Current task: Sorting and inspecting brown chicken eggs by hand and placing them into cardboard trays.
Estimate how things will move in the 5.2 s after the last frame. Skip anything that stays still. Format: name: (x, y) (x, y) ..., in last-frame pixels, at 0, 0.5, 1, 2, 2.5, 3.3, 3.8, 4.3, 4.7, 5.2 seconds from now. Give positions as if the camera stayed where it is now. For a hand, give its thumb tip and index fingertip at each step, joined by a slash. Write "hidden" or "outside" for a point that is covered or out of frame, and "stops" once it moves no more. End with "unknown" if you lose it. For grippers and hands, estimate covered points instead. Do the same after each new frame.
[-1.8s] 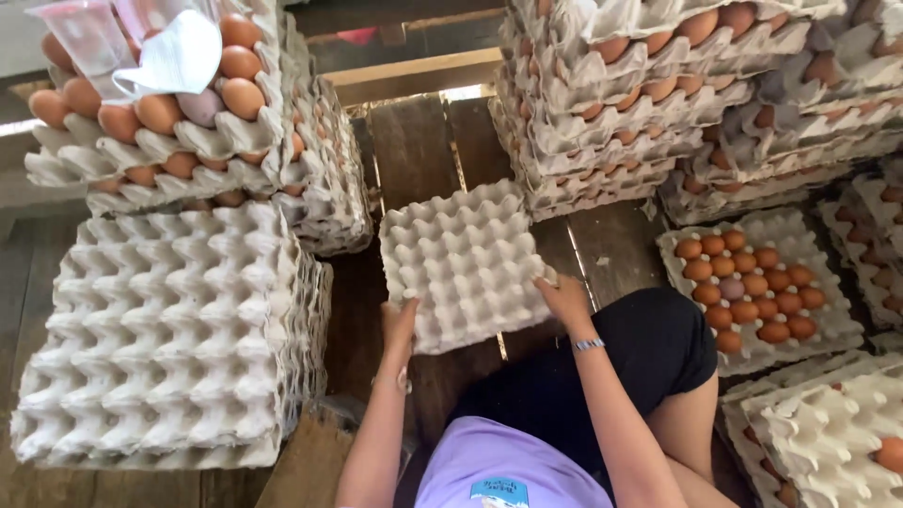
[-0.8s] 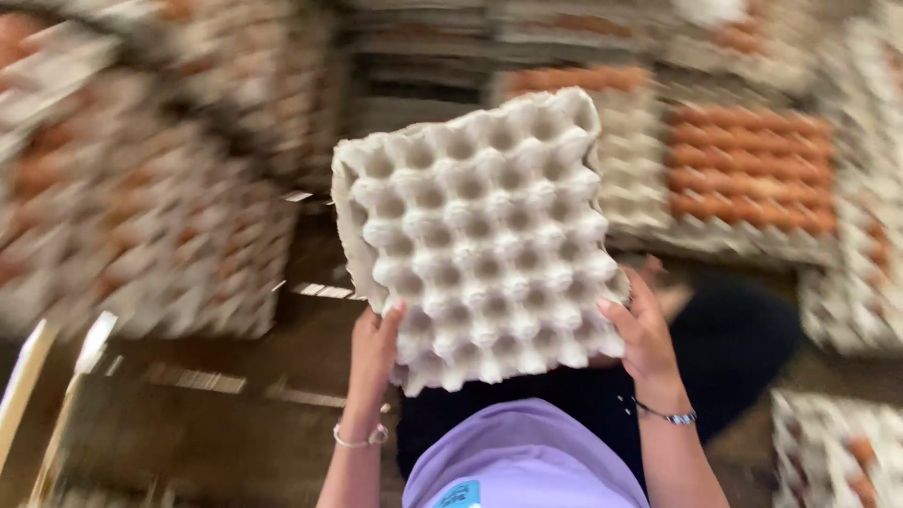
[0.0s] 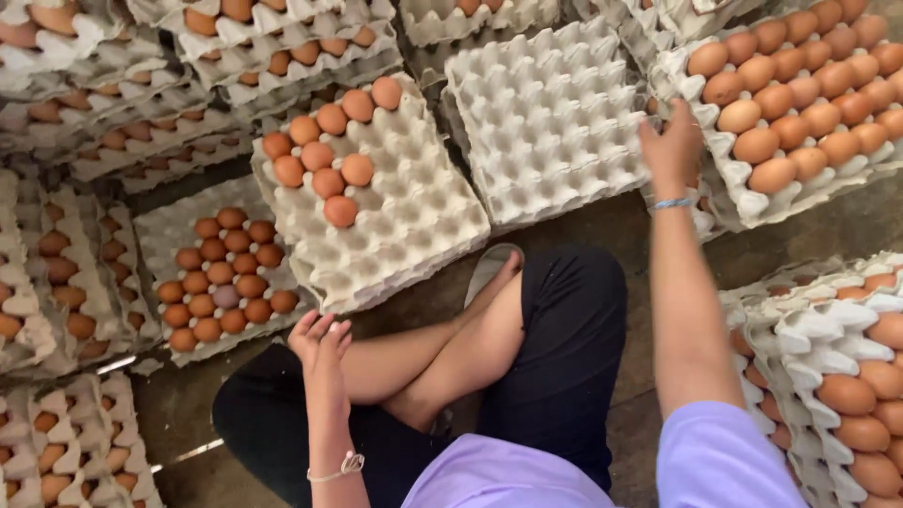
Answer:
brown egg: (357, 169) (357, 169) (356, 176) (569, 109) (555, 114) stops
brown egg: (327, 182) (327, 182) (327, 182) (327, 182) (327, 182) (326, 183) (413, 176) (537, 126) (532, 128) (524, 130)
left hand: (336, 325)/(311, 314) (363, 255)/(305, 239) (376, 251)/(326, 240) (359, 256)/(321, 238) stops
right hand: (639, 121)/(670, 100) (515, 166)/(535, 136) (373, 192)/(362, 162) (563, 125)/(582, 83) (545, 125)/(560, 90) (327, 188)/(331, 167) (418, 165)/(418, 145) (542, 142)/(536, 108) (494, 140)/(489, 107) (333, 231)/(340, 200)

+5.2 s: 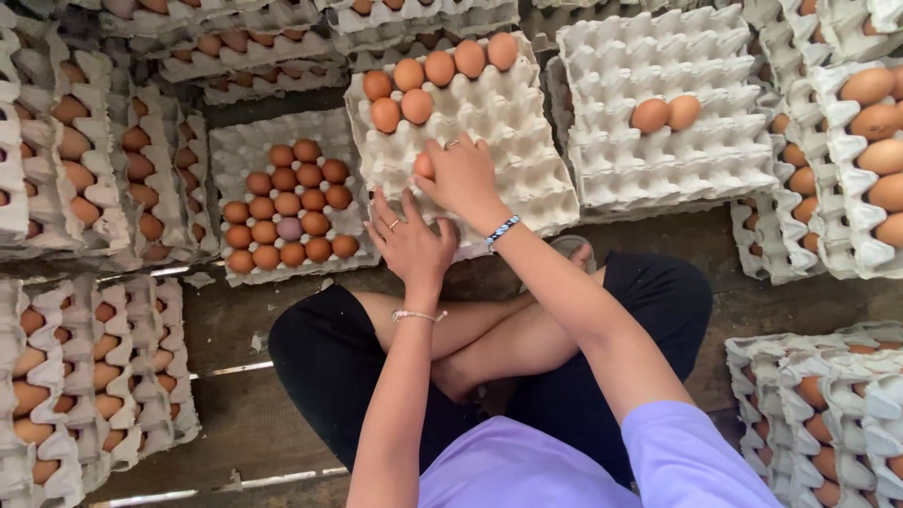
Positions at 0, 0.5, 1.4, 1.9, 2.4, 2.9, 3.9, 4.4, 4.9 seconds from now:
brown egg: (425, 165) (549, 141) (690, 143) (697, 146) stops
brown egg: (470, 58) (470, 58) (470, 58) (470, 58) (479, 68) (484, 79) (630, 125) stops
right hand: (418, 183)/(431, 152) (555, 140)/(553, 113) (672, 157)/(701, 131) (628, 125)/(656, 105) (492, 90)/(470, 47) (479, 107)/(491, 61) (627, 141)/(632, 107) (627, 146)/(634, 110) (499, 135)/(499, 100)

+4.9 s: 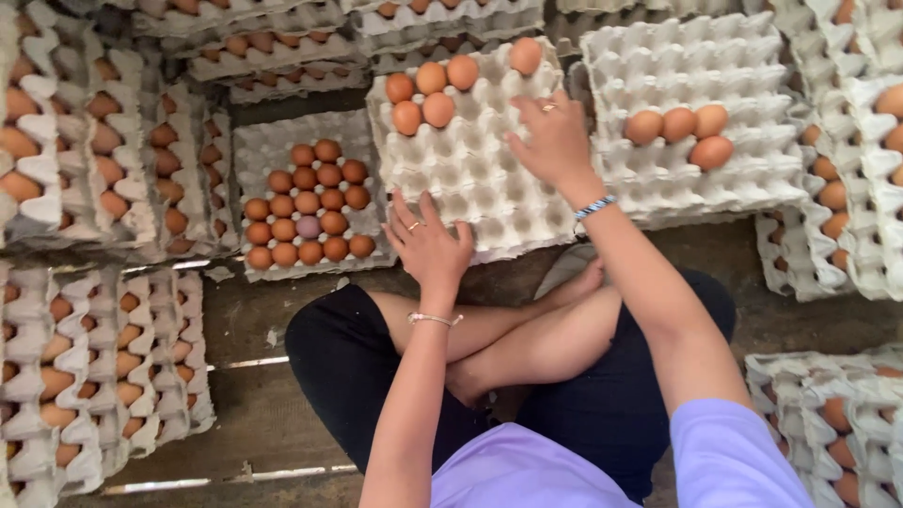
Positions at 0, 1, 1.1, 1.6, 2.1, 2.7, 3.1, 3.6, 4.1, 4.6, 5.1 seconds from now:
brown egg: (439, 109) (500, 148) (530, 160) (685, 155) (678, 155) (673, 153) stops
brown egg: (463, 72) (463, 72) (463, 72) (463, 72) (463, 72) (463, 72) (459, 68) (466, 90) (558, 188) (769, 296) outside
brown egg: (406, 117) (406, 117) (406, 117) (406, 117) (406, 117) (406, 117) (406, 113) (403, 120) (502, 202) (706, 285) outside
left hand: (456, 222)/(423, 194) (460, 224)/(426, 195) (458, 223)/(426, 195) (460, 224)/(427, 192) (461, 225)/(426, 195) (444, 197)/(411, 173) (420, 111)/(385, 108) (390, 121)/(401, 109) (478, 190)/(513, 184) (721, 292)/(734, 260) outside
right hand: (511, 136)/(512, 101) (513, 141)/(517, 125) (532, 164)/(543, 126) (673, 172)/(697, 142) (672, 166)/(688, 142) (641, 141)/(665, 103) (490, 87)/(474, 58) (464, 109)/(481, 74) (587, 186)/(551, 145) (792, 305)/(756, 248) outside

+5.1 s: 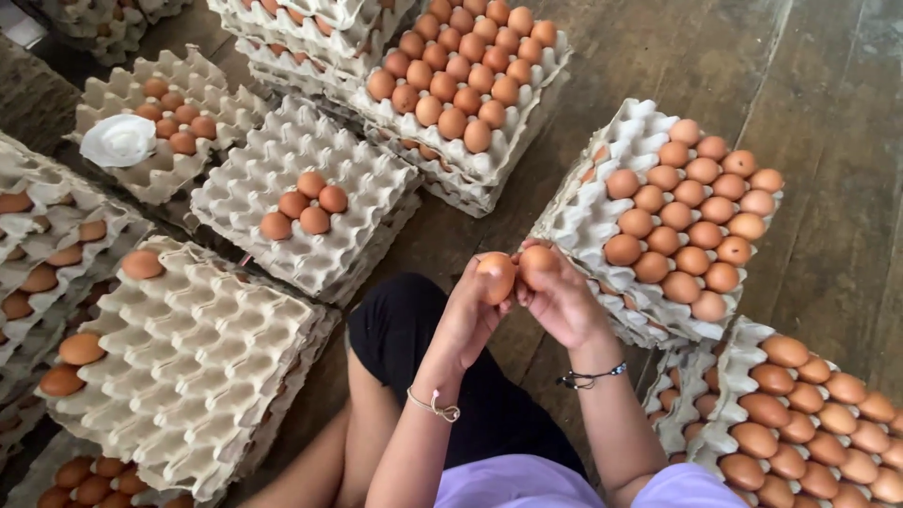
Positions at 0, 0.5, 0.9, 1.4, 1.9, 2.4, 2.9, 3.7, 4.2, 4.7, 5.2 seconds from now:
brown egg: (538, 264) (535, 261) (465, 273) (341, 229) (319, 173) (331, 171) stops
brown egg: (494, 277) (488, 280) (432, 290) (320, 303) (298, 276) (294, 257) (350, 174) (365, 150) (377, 142) stops
brown egg: (82, 347) (82, 347) (82, 347) (82, 347) (82, 347) (82, 347) (82, 347) (82, 347) (66, 357) (123, 418) (212, 472)
pale brown egg: (141, 264) (141, 264) (141, 264) (141, 264) (141, 264) (141, 264) (141, 264) (141, 264) (137, 272) (164, 335) (253, 425)
left hand: (497, 265)/(509, 256) (473, 257)/(503, 254) (423, 282)/(433, 264) (289, 304)/(300, 281) (263, 274)/(269, 258) (282, 246)/(245, 236) (280, 278)/(233, 258) (73, 368)/(14, 366) (104, 350)/(58, 354) (111, 435)/(117, 409) (181, 487)/(201, 440)
right hand: (534, 274)/(524, 241) (535, 250)/(523, 241) (486, 244)/(452, 251) (338, 238)/(344, 212) (327, 190)/(314, 163) (298, 206)/(299, 193) (314, 180)/(330, 153) (339, 170)/(318, 139) (145, 287)/(129, 256) (155, 326)/(166, 314) (249, 418)/(232, 412)

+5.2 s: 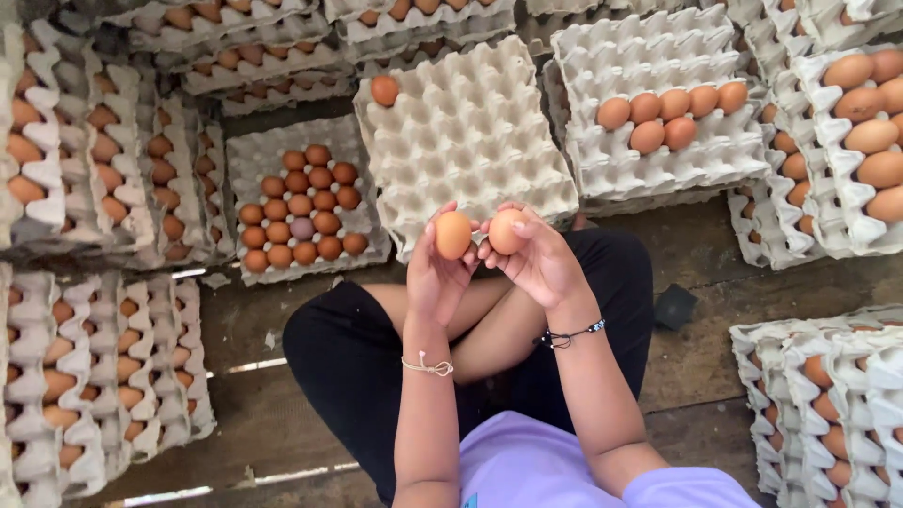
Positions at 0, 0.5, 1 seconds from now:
brown egg: (451, 234) (450, 249) (491, 250)
pale brown egg: (508, 230) (511, 267) hidden
left hand: (427, 224)/(451, 204) (423, 237)/(459, 229) (508, 269)/(488, 225)
right hand: (517, 223)/(501, 206) (512, 229)/(503, 245) (496, 247)/(492, 237)

